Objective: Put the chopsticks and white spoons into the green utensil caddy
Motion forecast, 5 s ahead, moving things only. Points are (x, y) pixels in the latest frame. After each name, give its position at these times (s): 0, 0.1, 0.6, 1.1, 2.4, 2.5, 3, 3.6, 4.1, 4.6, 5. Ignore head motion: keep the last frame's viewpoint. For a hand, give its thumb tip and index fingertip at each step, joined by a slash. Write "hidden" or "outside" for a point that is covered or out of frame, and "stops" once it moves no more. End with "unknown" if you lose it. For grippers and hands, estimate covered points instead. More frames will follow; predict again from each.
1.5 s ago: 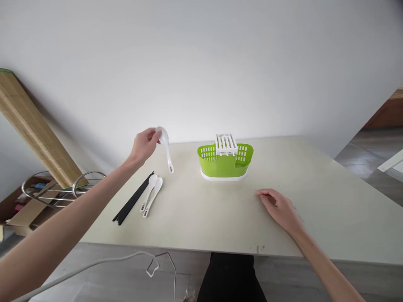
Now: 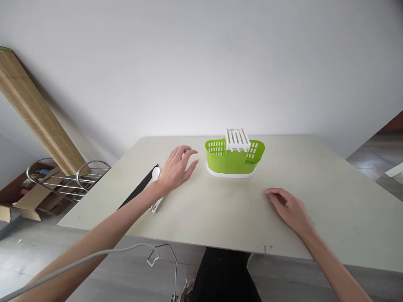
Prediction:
green utensil caddy: (234, 156) (234, 156) (233, 154) (201, 146) (171, 145) stops
left hand: (197, 162)/(198, 154) (219, 159)/(218, 145) (249, 149)/(249, 132) (203, 140)/(204, 127) (196, 207)/(198, 193) stops
right hand: (270, 195)/(266, 195) (271, 195)/(266, 195) (271, 192)/(265, 193) (270, 192)/(265, 194) (271, 199)/(266, 198) (272, 200)/(266, 199) (272, 201)/(266, 200) (271, 202)/(267, 201) (269, 200)/(266, 199) (201, 174)/(194, 164) (206, 178)/(201, 166)

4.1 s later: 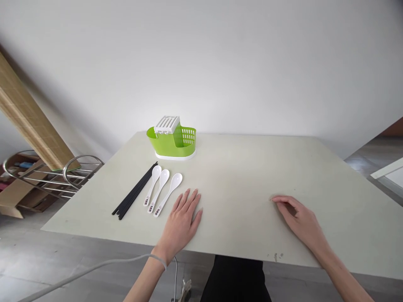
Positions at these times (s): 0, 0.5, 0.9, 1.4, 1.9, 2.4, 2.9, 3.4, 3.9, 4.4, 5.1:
pair of black chopsticks: (134, 189) (134, 189) (134, 189) (136, 191) (133, 188) (127, 182) (134, 178) (204, 187) (221, 183) (219, 188) (214, 191)
pair of black chopsticks: (136, 190) (136, 190) (136, 190) (137, 191) (134, 189) (128, 183) (134, 179) (204, 188) (223, 185) (221, 192) (219, 191)
pair of black chopsticks: (138, 192) (138, 192) (138, 192) (139, 192) (135, 189) (129, 184) (136, 180) (205, 188) (224, 187) (224, 193) (223, 194)
left hand: (201, 213)/(204, 194) (201, 214)/(204, 196) (147, 196)/(147, 190) (135, 197)/(130, 196) (125, 198)/(124, 199) (120, 197)/(122, 196) (140, 187)/(133, 198) (200, 196)/(196, 198) (215, 196)/(215, 190) (219, 191)/(210, 187) (169, 193)/(146, 182)
right hand: (278, 203)/(273, 202) (207, 174)/(199, 163) (211, 179)/(205, 165) (249, 190)/(248, 180) (252, 190)/(252, 182) (253, 191)/(250, 184) (253, 191)/(250, 184) (254, 189)/(250, 184) (255, 187)/(250, 183) (249, 190)/(243, 180) (234, 198)/(228, 181)

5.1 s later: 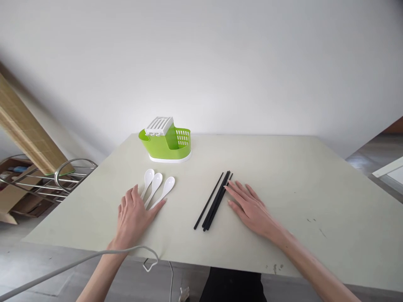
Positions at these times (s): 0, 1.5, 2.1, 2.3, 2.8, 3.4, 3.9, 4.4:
green utensil caddy: (166, 143) (166, 143) (166, 143) (166, 143) (170, 137) (229, 139) (242, 145) (242, 145)
white spoon: (162, 195) (261, 195) (274, 207) (269, 214) stops
white spoon: (153, 190) (259, 193) (268, 197) (263, 205) stops
white spoon: (146, 185) (256, 191) (261, 189) (257, 197) stops
left hand: (163, 199)/(139, 187) (262, 202)/(249, 201) (271, 211)/(259, 194) (250, 185)/(242, 164) (172, 120)/(168, 115) (252, 126)/(240, 120) (248, 150)/(245, 132) (207, 204)/(203, 186)
right hand: (231, 204)/(225, 185) (300, 210)/(299, 193) (303, 209)/(301, 192) (303, 211)/(300, 194) (301, 215)/(299, 197) (299, 215)/(296, 199) stops

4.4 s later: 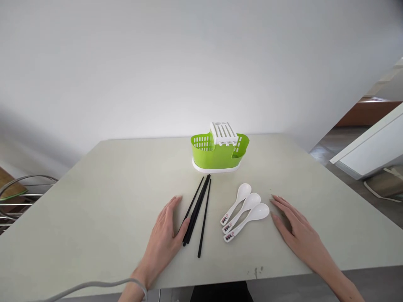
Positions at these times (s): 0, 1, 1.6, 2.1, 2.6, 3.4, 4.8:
pair of black chopsticks: (191, 206) (191, 206) (188, 201) (174, 198) (155, 199) (180, 219) (193, 216)
left hand: (187, 218)/(182, 198) (187, 219)/(185, 199) (178, 215)/(181, 202) (161, 209)/(163, 212) (141, 213)/(147, 216) (190, 237)/(185, 234) (185, 211)/(192, 208)
right hand: (274, 216)/(271, 201) (275, 216)/(272, 201) (275, 215)/(271, 201) (275, 215)/(270, 201) (276, 215)/(272, 202) (203, 266)/(193, 254) (237, 250)/(222, 248)

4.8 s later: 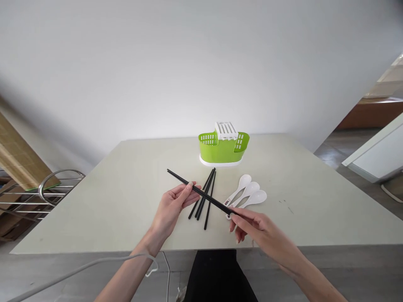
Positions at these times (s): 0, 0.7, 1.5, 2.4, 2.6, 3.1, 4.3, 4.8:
pair of black chopsticks: (200, 191) (177, 112) (207, 126) (206, 129) stops
pair of black chopsticks: (202, 193) (202, 193) (202, 193) (203, 190) (202, 191) (181, 187) (204, 175) (208, 184)
left hand: (194, 184)/(199, 186) (176, 106)/(177, 112) (213, 126)/(206, 126) (205, 190)/(198, 189) (202, 192)/(196, 191) (172, 195)/(172, 201) (209, 181)/(206, 183) (205, 177)/(201, 184)
right hand: (232, 212)/(222, 217) (294, 188)/(290, 189) (293, 188)/(286, 191) (292, 192)/(289, 194) (291, 193)/(289, 194) (289, 195)/(287, 194) (218, 202)/(206, 214) (237, 209)/(233, 231)

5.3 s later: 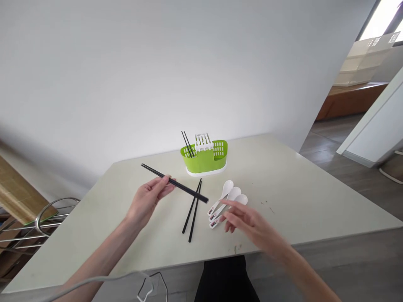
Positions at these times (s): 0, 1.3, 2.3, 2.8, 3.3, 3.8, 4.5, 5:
pair of black chopsticks: (174, 183) (181, 141) stops
pair of black chopsticks: (194, 209) (194, 209) (194, 209) (194, 209) (192, 207) (176, 194) (150, 190) (149, 195)
left hand: (170, 176)/(172, 180) (186, 142)/(181, 146) (189, 144)/(183, 146) (177, 140)/(175, 144) (195, 207)/(192, 204) (168, 203)/(169, 207) (158, 191)/(157, 192) (162, 199)/(160, 198)
right hand: (227, 212)/(218, 201) (273, 192)/(271, 195) (274, 192)/(271, 195) (274, 192)/(271, 195) (275, 195)/(273, 195) (275, 197)/(272, 196) stops

